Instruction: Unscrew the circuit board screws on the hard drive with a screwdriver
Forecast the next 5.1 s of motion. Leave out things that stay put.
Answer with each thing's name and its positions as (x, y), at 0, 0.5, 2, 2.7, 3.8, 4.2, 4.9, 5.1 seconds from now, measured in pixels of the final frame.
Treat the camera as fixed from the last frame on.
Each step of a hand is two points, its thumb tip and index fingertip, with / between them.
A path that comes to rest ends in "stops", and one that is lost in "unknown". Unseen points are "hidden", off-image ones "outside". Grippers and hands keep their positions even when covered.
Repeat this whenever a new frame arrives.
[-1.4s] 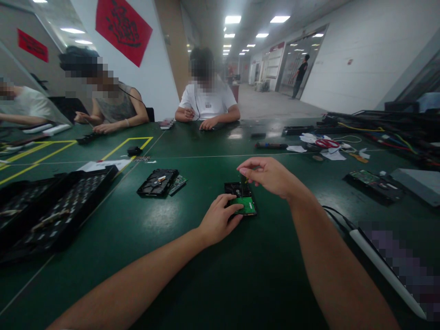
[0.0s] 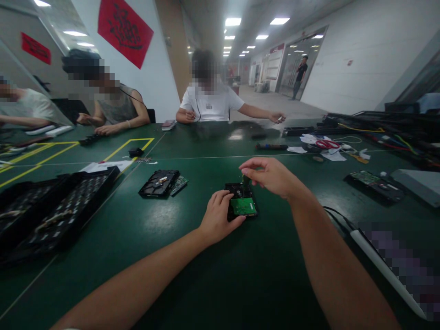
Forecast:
left hand: (243, 216)/(237, 195) (243, 217)/(238, 198) (242, 216)/(243, 204) stops

